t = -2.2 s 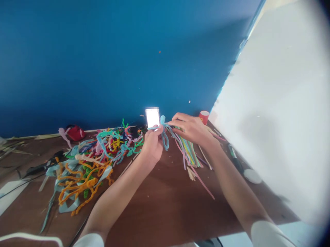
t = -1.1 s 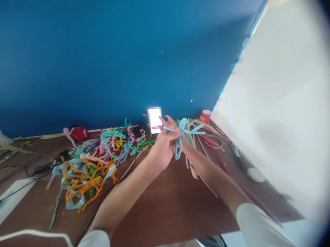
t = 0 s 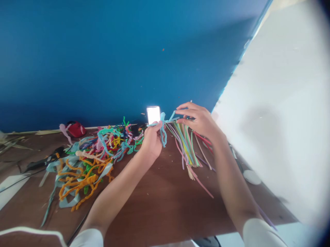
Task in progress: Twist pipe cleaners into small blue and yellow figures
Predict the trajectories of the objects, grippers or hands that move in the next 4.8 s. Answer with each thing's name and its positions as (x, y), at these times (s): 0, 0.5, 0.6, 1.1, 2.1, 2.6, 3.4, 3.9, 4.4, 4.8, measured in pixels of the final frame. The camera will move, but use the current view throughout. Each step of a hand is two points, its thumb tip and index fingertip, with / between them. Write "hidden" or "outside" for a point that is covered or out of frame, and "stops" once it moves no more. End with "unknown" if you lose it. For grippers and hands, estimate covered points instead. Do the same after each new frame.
right hand: (179, 120)/(174, 114) (181, 119)/(168, 114) (182, 118)/(170, 115) (179, 120)/(172, 124) (173, 115)/(175, 124) (177, 119)/(173, 120) (176, 117)/(174, 116) (179, 117)/(170, 117) (178, 119)/(171, 119) (170, 118)/(175, 127)

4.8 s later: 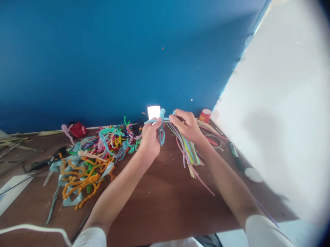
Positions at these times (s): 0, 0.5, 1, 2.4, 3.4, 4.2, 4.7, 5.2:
light blue pipe cleaner figure: (162, 123) (162, 123) (166, 125) (164, 123) (161, 121) (170, 121) (171, 125) (168, 125)
left hand: (163, 118)/(159, 121) (163, 118)/(159, 121) (167, 121)/(166, 121) (165, 119)/(164, 120) (161, 117)/(160, 118) (172, 117)/(179, 125) (164, 114)/(165, 118) (176, 122)/(173, 122)
right hand: (170, 117)/(175, 126) (179, 112)/(177, 113) (184, 118)/(169, 121) (175, 119)/(171, 120) (179, 111)/(178, 107) (178, 112)/(173, 111) (181, 114)/(176, 112) (178, 116)/(174, 110)

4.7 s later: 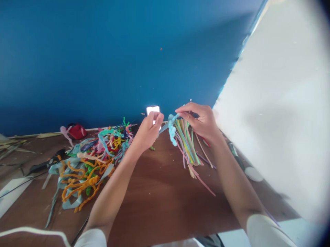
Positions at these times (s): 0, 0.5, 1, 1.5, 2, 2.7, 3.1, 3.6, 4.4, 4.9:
light blue pipe cleaner figure: (171, 125) (168, 126) (163, 123) (164, 118) (158, 121) (162, 123) (176, 128) (158, 121) (162, 122) (154, 120)
left hand: (164, 114)/(165, 119) (176, 122)/(173, 122) (172, 118)/(170, 123) (168, 120)/(168, 122) (171, 118)/(168, 124) (174, 121)/(171, 127) (172, 127)/(174, 131) (169, 120)/(168, 125) (167, 123)/(165, 127) (165, 120)/(164, 125)
right hand: (181, 114)/(176, 112) (178, 116)/(174, 110) (173, 117)/(173, 103) (173, 115)/(168, 106) (173, 120)/(171, 117) (174, 124)/(170, 110) (175, 116)/(173, 101) (175, 122)/(172, 110) (169, 118)/(167, 112) (170, 123)/(167, 123)

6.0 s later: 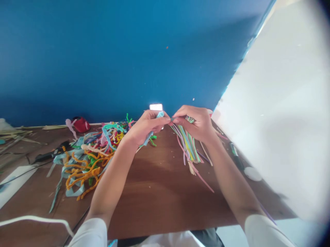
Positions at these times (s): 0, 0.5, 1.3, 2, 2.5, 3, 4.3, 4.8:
light blue pipe cleaner figure: (160, 117) (167, 122) (158, 116) (157, 117) (157, 116) (158, 118) (158, 115) (161, 117)
right hand: (175, 122)/(173, 123) (172, 111)/(176, 123) (174, 124)/(170, 118) (174, 125)/(170, 116) (172, 124)/(170, 119) (170, 121)/(173, 125) (172, 121)/(170, 117) (168, 116)/(171, 121)

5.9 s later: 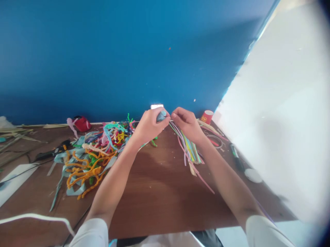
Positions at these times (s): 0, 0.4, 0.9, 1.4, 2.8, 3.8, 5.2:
light blue pipe cleaner figure: (162, 116) (172, 126) (171, 135) (168, 134) (169, 133) (166, 132) (164, 135)
left hand: (171, 119)/(169, 122) (170, 124)/(172, 122) (170, 135)/(170, 132) (167, 132)/(164, 137) (169, 135)/(168, 128) (166, 132)/(165, 132) (164, 131)/(164, 137)
right hand: (172, 115)/(175, 121) (171, 120)/(177, 123) (171, 123)/(176, 127) (175, 120)/(175, 123) (173, 128)/(172, 130) (173, 128)/(171, 131) (167, 134)/(164, 134)

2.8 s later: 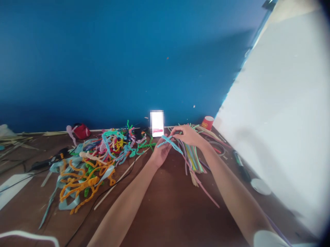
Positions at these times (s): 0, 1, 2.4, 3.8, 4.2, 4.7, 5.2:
left hand: (169, 143)/(168, 135) (165, 139)/(165, 140) (164, 138)/(164, 144) (167, 141)/(167, 145) (169, 141)/(169, 141) (170, 141)/(171, 145) (165, 140)/(167, 146)
right hand: (173, 135)/(171, 137) (173, 135)/(171, 138) (167, 141)/(164, 141) (170, 144)/(168, 143) (170, 143)/(168, 142) (171, 143)/(169, 142) (168, 144)/(168, 143)

